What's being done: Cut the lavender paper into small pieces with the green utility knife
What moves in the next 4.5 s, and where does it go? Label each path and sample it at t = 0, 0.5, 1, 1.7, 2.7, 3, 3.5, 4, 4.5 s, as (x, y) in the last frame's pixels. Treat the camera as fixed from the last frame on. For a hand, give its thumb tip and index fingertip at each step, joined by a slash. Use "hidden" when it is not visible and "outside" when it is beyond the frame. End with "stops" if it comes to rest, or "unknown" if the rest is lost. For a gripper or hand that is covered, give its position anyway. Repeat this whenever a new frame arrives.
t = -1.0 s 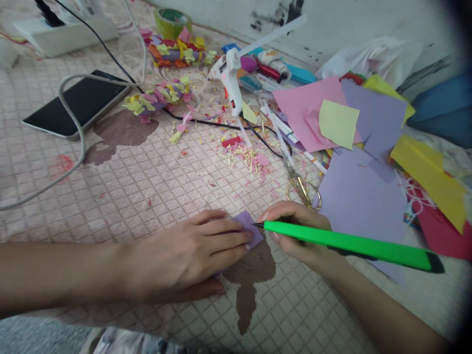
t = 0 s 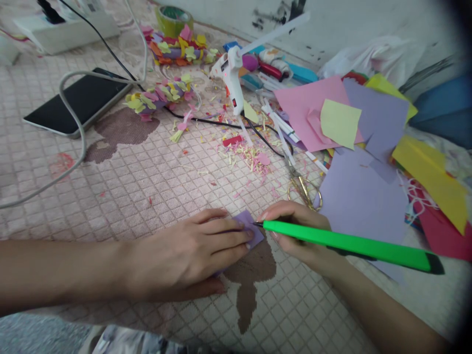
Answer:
green utility knife: (350, 244) (353, 251) (353, 249) (357, 253) (354, 259) (356, 259) (359, 263) stops
small lavender paper strip: (244, 232) (244, 233) (244, 233) (241, 237) (238, 241) (238, 243) (228, 253) stops
left hand: (232, 283)/(259, 252) (235, 288)/(261, 252) (236, 282)/(258, 253) (232, 267)/(257, 254) (231, 263)/(257, 252) stops

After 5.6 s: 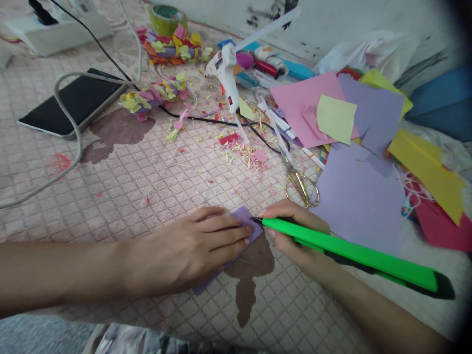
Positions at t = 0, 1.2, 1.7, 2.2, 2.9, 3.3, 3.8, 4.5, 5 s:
left hand: (230, 260)/(254, 248) (227, 270)/(251, 250) (231, 276)/(253, 248) (232, 276)/(254, 248) (226, 266)/(250, 248) (228, 267)/(251, 249) (229, 269)/(251, 249) (231, 269)/(252, 248) (234, 270)/(255, 248)

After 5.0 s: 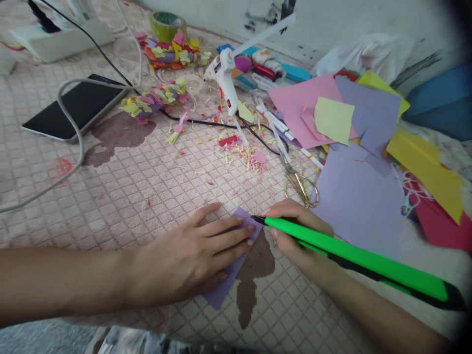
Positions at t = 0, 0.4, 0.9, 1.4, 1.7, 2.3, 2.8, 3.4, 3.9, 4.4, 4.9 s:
green utility knife: (356, 259) (352, 255) (349, 256) (347, 258) (350, 260) (350, 256) (347, 256) (350, 253) (348, 257) (346, 258) (354, 264)
small lavender paper strip: (231, 257) (230, 258) (232, 258) (232, 259) (234, 259) (234, 260) (235, 262) (236, 262) (238, 262) stops
left hand: (234, 271)/(255, 249) (225, 267)/(253, 250) (229, 268)/(253, 249) (229, 267)/(254, 250) (234, 271)/(255, 248) (229, 269)/(252, 251) (231, 273)/(252, 250) (228, 273)/(253, 251) (230, 276)/(252, 254) (230, 276)/(252, 253) (232, 281)/(252, 252)

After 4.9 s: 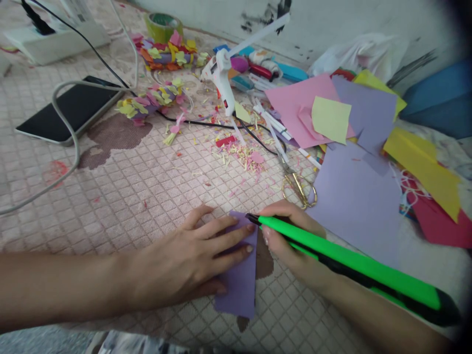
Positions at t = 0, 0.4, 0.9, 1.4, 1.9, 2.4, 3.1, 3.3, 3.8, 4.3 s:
green utility knife: (352, 265) (347, 261) (343, 263) (350, 264) (343, 263) (343, 267) (344, 261) (343, 262) (345, 256) (345, 259)
left hand: (231, 283)/(250, 254) (228, 274)/(246, 255) (232, 276)/(247, 254) (233, 277)/(247, 254) (232, 281)/(250, 253) (231, 281)/(250, 252) (230, 281)/(249, 253) (231, 281)/(250, 251) (234, 285)/(249, 253) (231, 295)/(248, 264)

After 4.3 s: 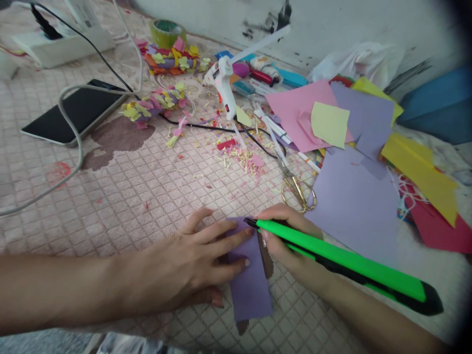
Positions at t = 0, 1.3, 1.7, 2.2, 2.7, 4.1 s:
green utility knife: (343, 262) (334, 269) (339, 263) (338, 268) (342, 264) (340, 269)
right hand: (265, 228)/(258, 223) (258, 230)/(249, 226) (261, 229)/(254, 224) stops

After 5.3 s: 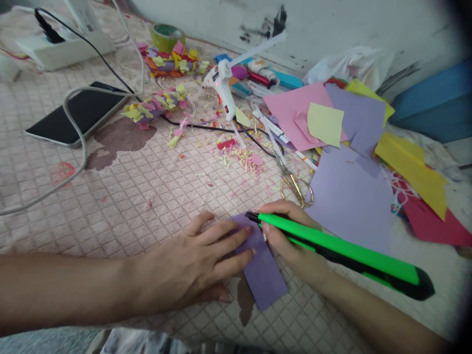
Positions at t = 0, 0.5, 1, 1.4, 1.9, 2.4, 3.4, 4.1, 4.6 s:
green utility knife: (339, 251) (334, 251) (339, 273) (338, 272) (327, 271) (325, 271) (374, 257) (339, 274) (340, 251)
small lavender paper strip: (257, 261) (259, 258) (261, 256) (262, 258) (261, 257) (261, 258) (260, 258) (260, 226) (255, 227)
left hand: (234, 296)/(251, 257) (231, 301)/(248, 260) (233, 311)/(253, 261) (232, 317)/(248, 265) (230, 322)/(250, 263) (233, 322)/(251, 263) (232, 222)/(241, 221) (230, 219)/(236, 222) (237, 227)/(249, 228)
right hand: (265, 220)/(259, 216) (263, 223)/(260, 218) (261, 231)/(256, 227) (261, 232)/(256, 227) (254, 234)/(248, 230) (252, 234)/(246, 230) (289, 212)/(290, 205) (257, 243)/(253, 238) (261, 238)/(252, 236)

